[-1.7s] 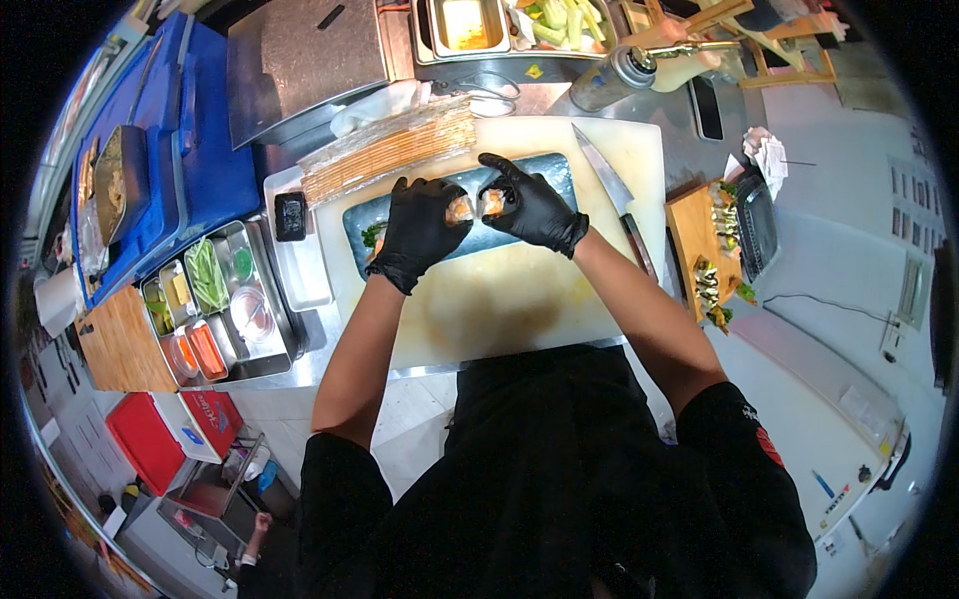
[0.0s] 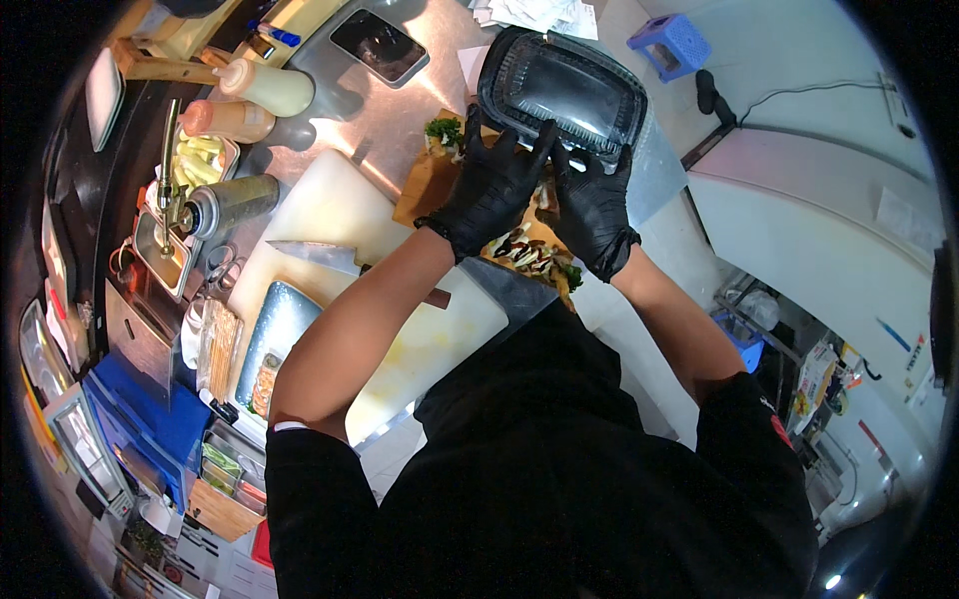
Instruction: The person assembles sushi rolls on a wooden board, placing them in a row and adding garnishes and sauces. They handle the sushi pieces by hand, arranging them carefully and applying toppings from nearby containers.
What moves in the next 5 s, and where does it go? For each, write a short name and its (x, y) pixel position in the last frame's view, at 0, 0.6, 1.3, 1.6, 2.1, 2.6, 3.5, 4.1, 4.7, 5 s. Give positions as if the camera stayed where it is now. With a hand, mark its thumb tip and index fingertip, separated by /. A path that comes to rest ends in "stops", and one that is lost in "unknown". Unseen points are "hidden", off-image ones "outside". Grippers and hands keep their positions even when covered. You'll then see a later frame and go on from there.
salmon-topped sushi piece: hidden hidden (273, 361) (287, 351) (283, 345) (544, 278) (564, 205) (557, 203) (568, 207) (568, 207)
left hand: (523, 183)/(553, 126) (520, 210)/(538, 146) (291, 408)/(247, 404) (289, 363)/(250, 340) (291, 367)/(245, 348) (402, 325)/(366, 281) (540, 185)/(559, 147) (543, 198)/(552, 138) (331, 322)/(276, 289) (292, 397)/(251, 386)
right hand: (549, 202)/(556, 129) (567, 205)/(562, 132) (294, 369)/(242, 352) (295, 350)/(254, 336) (291, 353)/(256, 321) (508, 285)/(519, 219) (561, 218)/(567, 143) (561, 209)/(568, 139) (664, 194)/(661, 144) (617, 249)/(622, 192)

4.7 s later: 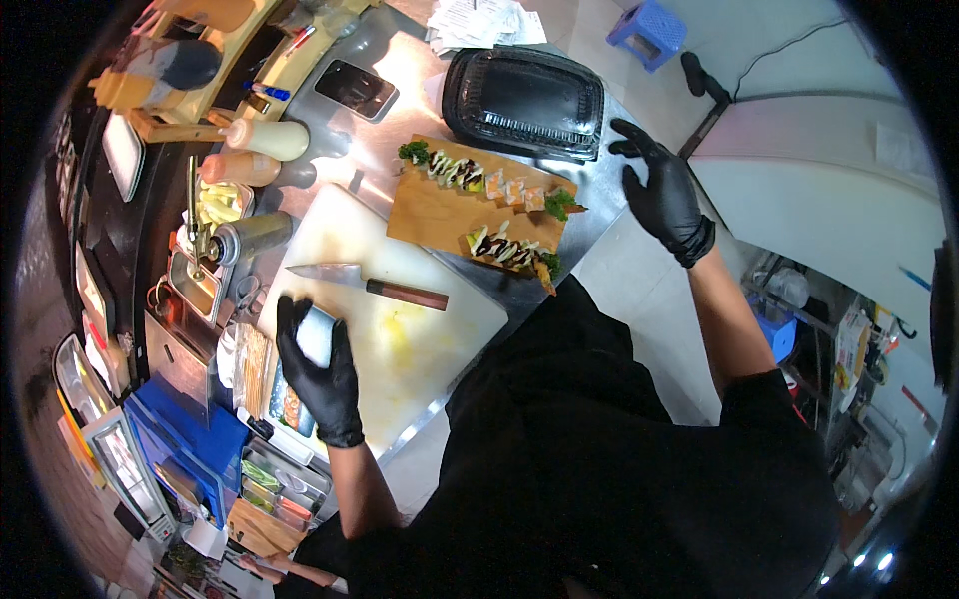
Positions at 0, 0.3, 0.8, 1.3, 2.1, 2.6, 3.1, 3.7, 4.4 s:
salmon-topped sushi piece: (296, 385) (296, 385) (296, 385) (296, 385) (296, 385) (296, 385) (296, 385) (300, 373) (394, 369)
left hand: (337, 324)/(288, 297) (314, 401)/(277, 392) (342, 401)/(302, 390) (346, 388)/(306, 373) (403, 186)/(375, 129) (331, 375)/(283, 361) (308, 419)/(268, 420) (321, 440)/(292, 435) (406, 377)/(367, 351)
right hand: (630, 170)/(614, 122) (605, 235)/(598, 179) (554, 210)/(555, 184) (559, 219)/(561, 178) (657, 179)/(649, 122) (579, 146)/(553, 114) (318, 383)/(271, 367) (307, 375)/(270, 357) (421, 375)/(368, 354)

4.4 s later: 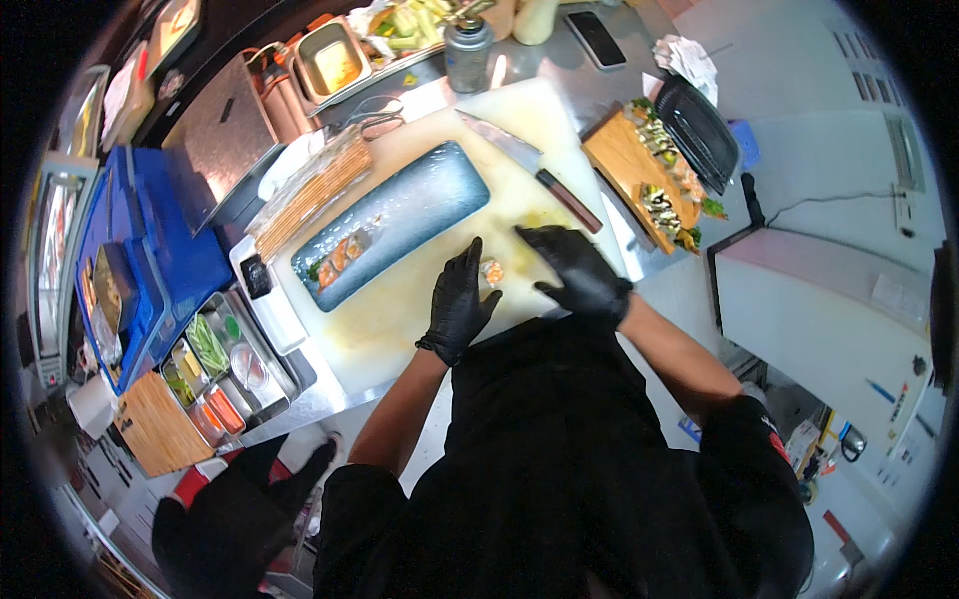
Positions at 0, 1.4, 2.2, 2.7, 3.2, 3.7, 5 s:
salmon-topped sushi piece: (491, 273) (607, 220) (580, 223) (571, 217) (563, 212) (555, 207) (555, 207)
sushi end piece with parsley: (713, 208) (704, 215) (684, 218) (681, 216) (663, 212) (658, 211) (677, 214)
left hand: (493, 290)/(477, 239) (681, 213)/(704, 181) (669, 214)/(692, 180) (666, 213)/(692, 177) (664, 210)/(689, 175) (682, 207)/(710, 160) (691, 199)/(716, 166)
right hand: (540, 282)/(518, 227) (689, 219)/(706, 190) (680, 221)/(698, 185) (684, 220)/(703, 186) (675, 218)/(686, 186) (678, 220)/(687, 188) (685, 226)/(694, 197)

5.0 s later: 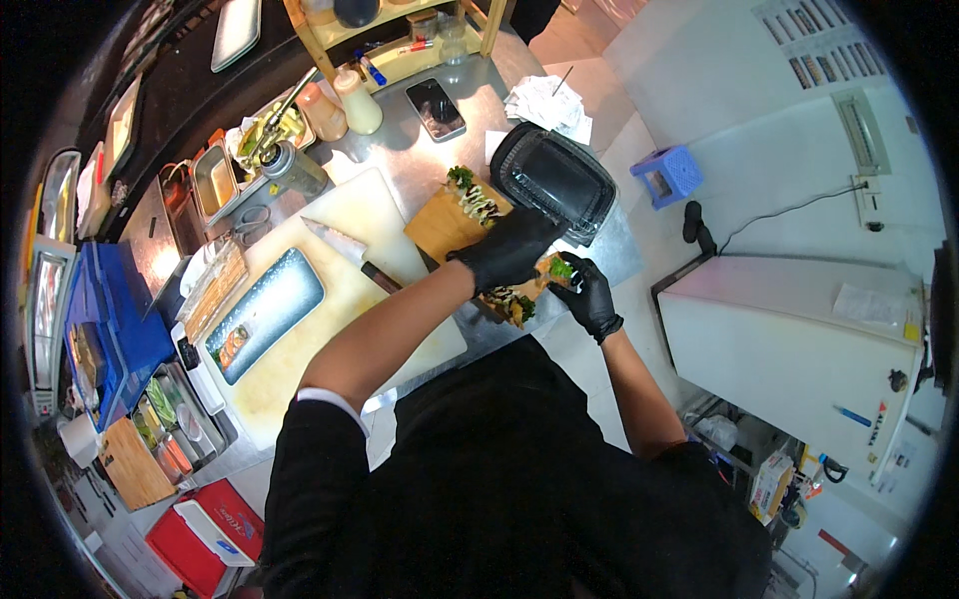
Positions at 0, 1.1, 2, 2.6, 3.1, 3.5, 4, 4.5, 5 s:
wooden serving board: (477, 247) (474, 245) (433, 317) (342, 371) (323, 382) stops
sushi end piece with parsley: (562, 271) (345, 340) stops
left hand: (542, 262)/(569, 219) (417, 211)/(413, 190) (369, 347)/(353, 328) (315, 404)/(301, 393) (246, 410)/(226, 393) (248, 354)/(222, 323) (214, 410)/(187, 393) (221, 434)/(196, 421) (216, 428)/(188, 415)
right hand: (552, 288)/(562, 254) (524, 286)/(518, 289) (511, 302)/(506, 291) (391, 334)/(397, 330) (328, 275)/(316, 263) (259, 321)/(227, 299) (375, 299)/(342, 279) (363, 318)/(338, 301) (378, 312)/(354, 286)

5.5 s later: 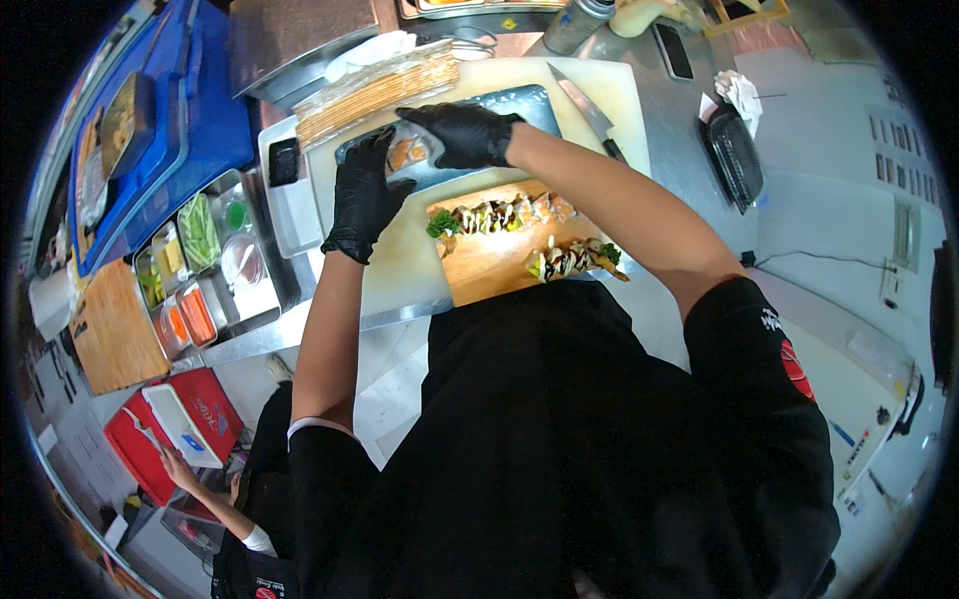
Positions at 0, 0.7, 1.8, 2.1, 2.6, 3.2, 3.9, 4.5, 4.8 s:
sushi end piece with parsley: (607, 199) (607, 199) (614, 185) (634, 167) (610, 137) (511, 124) stops
left hand: (409, 183)/(391, 130) (369, 210)/(339, 178) (435, 294)/(402, 276) (428, 291)/(395, 275) (387, 261)/(355, 242) (371, 185)/(344, 153) (366, 219)/(337, 186) (334, 247)/(320, 208) (336, 239)/(325, 200)
right hand: (442, 159)/(400, 112) (667, 182)/(664, 155) (595, 203)/(589, 177) (615, 186)/(610, 155) (594, 157)/(592, 127) (513, 144)/(506, 120) (404, 171)/(362, 135) (402, 178)/(373, 146) (398, 173)/(369, 147)

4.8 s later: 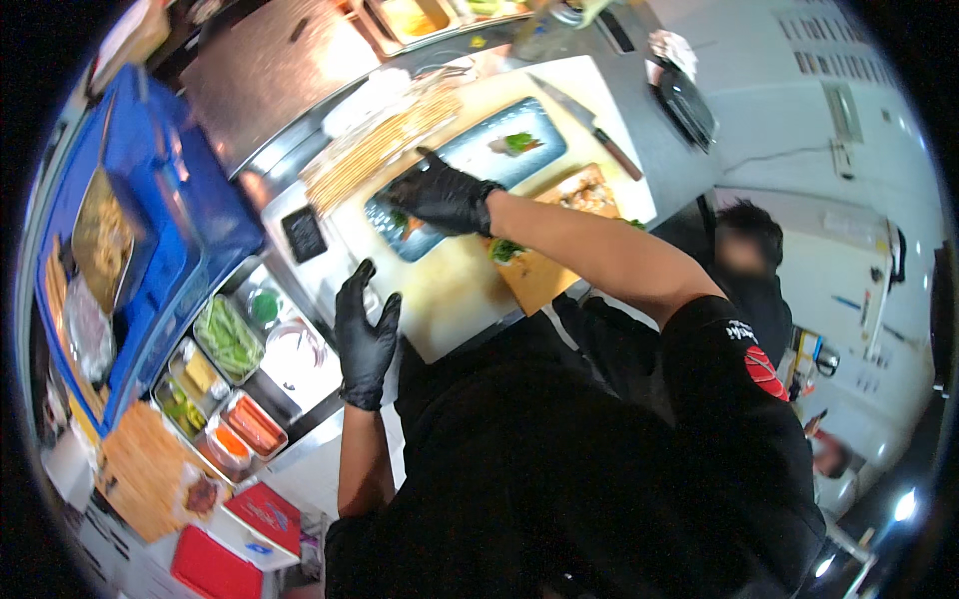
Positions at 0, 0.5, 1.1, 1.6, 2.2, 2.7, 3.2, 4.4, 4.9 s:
salmon-topped sushi piece: (601, 193) (601, 193) (599, 190) (600, 166) (620, 175) (613, 181) stops
small salmon slice: hidden hidden hidden (594, 172) (632, 189) stops
left hand: (395, 299)/(369, 265) (405, 299)/(379, 266) (469, 316)/(441, 288) (440, 332)/(406, 307) (430, 314)/(401, 282) (471, 301)/(443, 273) (476, 313)/(442, 291) (446, 319)/(411, 305) (451, 321)/(414, 305)
right hand: (424, 216)/(385, 199) (618, 198)/(594, 173) (590, 204)/(576, 186) (590, 181)/(578, 154) (613, 181)/(605, 161) (606, 152)/(584, 138) (575, 146)/(567, 143) (533, 131)/(498, 116) (508, 158)/(483, 143)

